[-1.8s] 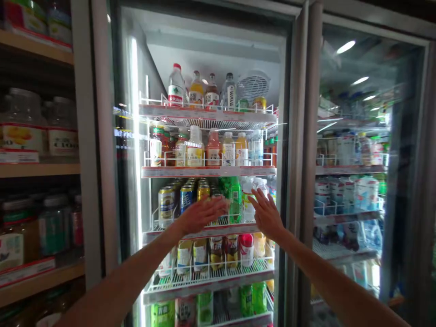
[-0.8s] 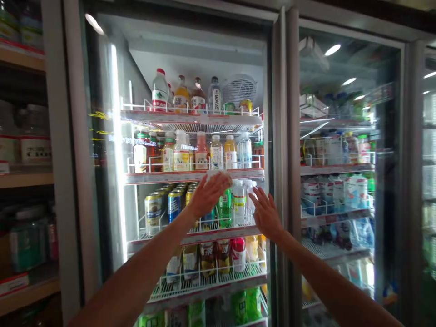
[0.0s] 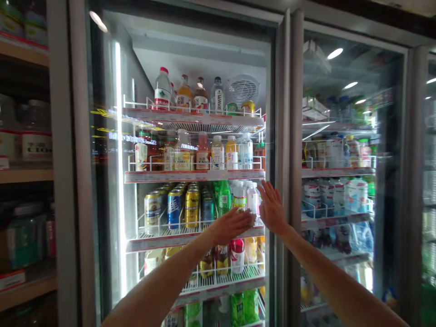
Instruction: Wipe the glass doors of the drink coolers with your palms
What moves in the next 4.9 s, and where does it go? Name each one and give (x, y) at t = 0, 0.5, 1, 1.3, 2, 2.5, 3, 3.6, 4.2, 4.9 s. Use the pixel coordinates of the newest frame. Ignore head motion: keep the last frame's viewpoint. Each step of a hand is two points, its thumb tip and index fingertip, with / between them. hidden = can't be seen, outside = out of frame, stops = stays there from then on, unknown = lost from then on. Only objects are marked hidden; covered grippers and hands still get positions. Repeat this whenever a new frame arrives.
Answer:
small crumpled wiping cloth: (249, 218) (228, 205) (199, 209) (144, 176) (175, 229) (201, 213) (205, 174) (167, 147) (178, 159) (233, 153)
left hand: (238, 228)/(253, 221) (216, 210)/(232, 206) (187, 220)/(202, 214) (155, 194)/(157, 178) (169, 241)/(183, 232) (191, 228)/(206, 221) (197, 186)/(210, 176) (164, 162)/(173, 151) (181, 177)/(171, 154) (157, 189)/(143, 170)
right hand: (263, 202)/(256, 184) (254, 204)/(248, 187) (237, 204)/(228, 187) (236, 204)/(227, 188) (235, 210)/(223, 196) (243, 211)/(232, 197) (250, 208)/(239, 194) (231, 200)/(220, 186) (183, 183)/(175, 165) (226, 169)/(227, 154)

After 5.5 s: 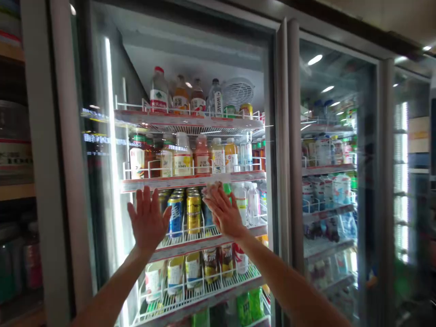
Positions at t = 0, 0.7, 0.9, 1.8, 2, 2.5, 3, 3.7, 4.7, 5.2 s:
small crumpled wiping cloth: (213, 193) (269, 187) (223, 211) (237, 225) (268, 222) (256, 220) (234, 203) (153, 254) (208, 173) (233, 149)
left hand: (171, 206)/(156, 190) (171, 214)/(159, 197) (171, 216)/(159, 198) (173, 236)/(166, 221) (172, 244)/(167, 229) (169, 254)/(168, 237) (150, 262)/(152, 242) (108, 277)/(110, 251) (147, 217)/(142, 195) (145, 185)/(134, 166)
right hand: (218, 209)/(209, 195) (256, 203)/(259, 188) (228, 229)/(219, 215) (235, 245)/(232, 230) (255, 238)/(255, 222) (243, 239)/(243, 222) (225, 228)/(222, 211) (166, 267)/(142, 261) (205, 199)/(196, 184) (232, 167)/(227, 150)

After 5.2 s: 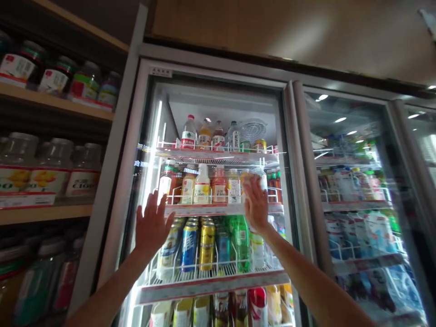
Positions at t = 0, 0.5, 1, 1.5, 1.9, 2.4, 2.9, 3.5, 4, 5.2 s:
small crumpled wiping cloth: (251, 181) (239, 174) (219, 173) (181, 171) (152, 178) (146, 226) (201, 258) (250, 270) (296, 236) (199, 280)
left hand: (173, 211)/(166, 193) (185, 197)/(179, 182) (182, 194)/(176, 177) (155, 200)/(149, 185) (129, 207)/(124, 188) (126, 227)/(123, 205) (164, 267)/(166, 242) (208, 296)/(211, 268) (212, 290)/(213, 261) (153, 306)/(159, 273)
right hand: (250, 197)/(245, 182) (243, 189)/(234, 175) (226, 188)/(215, 175) (190, 188)/(174, 174) (160, 196)/(143, 185) (158, 245)/(136, 241) (213, 275)/(194, 271) (259, 288)/(244, 276) (289, 261)/(288, 243) (209, 300)/(190, 289)

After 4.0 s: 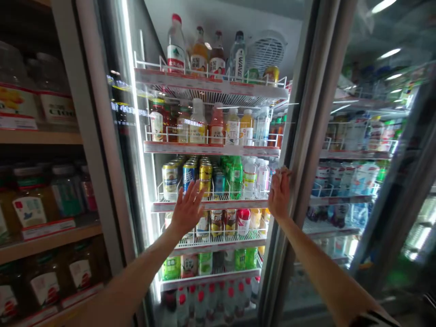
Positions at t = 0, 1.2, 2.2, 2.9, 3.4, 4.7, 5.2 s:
small crumpled wiping cloth: (283, 174) (194, 201) (179, 172) (222, 170) (272, 153) (273, 126) (261, 111)
left hand: (204, 206)/(205, 189) (159, 213)/(160, 194) (141, 210)/(142, 191) (184, 189)/(183, 169) (187, 176)/(185, 158) (189, 171)/(183, 152) (176, 137)/(170, 113)
right hand: (271, 192)/(273, 179) (202, 213)/(187, 205) (183, 197)/(172, 185) (225, 188)/(213, 175) (259, 172)/(261, 156) (260, 141)/(264, 121) (255, 132)/(252, 111)

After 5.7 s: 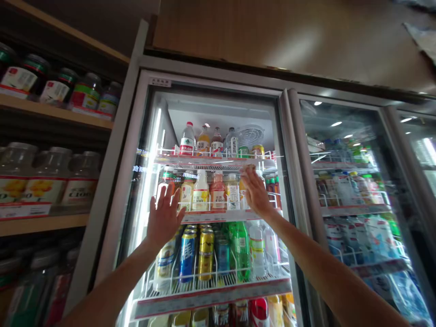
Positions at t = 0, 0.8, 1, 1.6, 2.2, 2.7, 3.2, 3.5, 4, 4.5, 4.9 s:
small crumpled wiping cloth: (248, 173) (230, 162) (200, 184) (193, 166) (199, 224) (223, 252) (188, 268) (164, 274) (190, 313) (207, 260) (191, 247)
left hand: (184, 206)/(180, 187) (177, 210)/(173, 191) (173, 211)/(168, 191) (142, 241)/(141, 217) (146, 265)/(146, 237) (170, 276)/(173, 251) (142, 295)/(148, 265) (125, 316)/(134, 281) outside/(146, 304) (211, 270)/(205, 246) (198, 271)/(199, 248)
right hand: (250, 187)/(242, 174) (229, 178)/(222, 163) (207, 199)/(193, 189) (192, 187)/(183, 172) (203, 249)/(191, 236) (233, 271)/(218, 259) (194, 287)/(178, 278) (171, 304)/(153, 293) outside/(181, 323) (212, 290)/(204, 268) (253, 229)/(250, 213)

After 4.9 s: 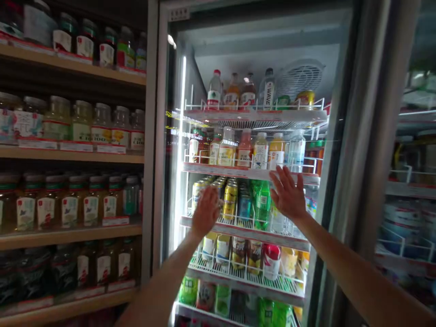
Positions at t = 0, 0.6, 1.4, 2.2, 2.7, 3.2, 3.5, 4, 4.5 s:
small crumpled wiping cloth: (211, 191) (184, 168) (231, 149) (255, 138) (287, 155) (305, 148) (329, 131) (280, 119) (249, 138)
left hand: (216, 208)/(216, 192) (198, 182)/(195, 166) (232, 167)/(237, 152) (255, 160)/(263, 143) (275, 170)/(288, 156) (303, 166)/(316, 152) (322, 148)/(335, 133) (281, 138)/(288, 123) (250, 156)/(256, 141)
right hand: (271, 187)/(270, 171) (295, 179)/(298, 163) (300, 180)/(300, 164) (303, 179)/(301, 163) (305, 179)/(306, 163) (309, 180)/(326, 163) (324, 182)/(340, 164) (317, 164)/(328, 144) (312, 171)/(316, 154)

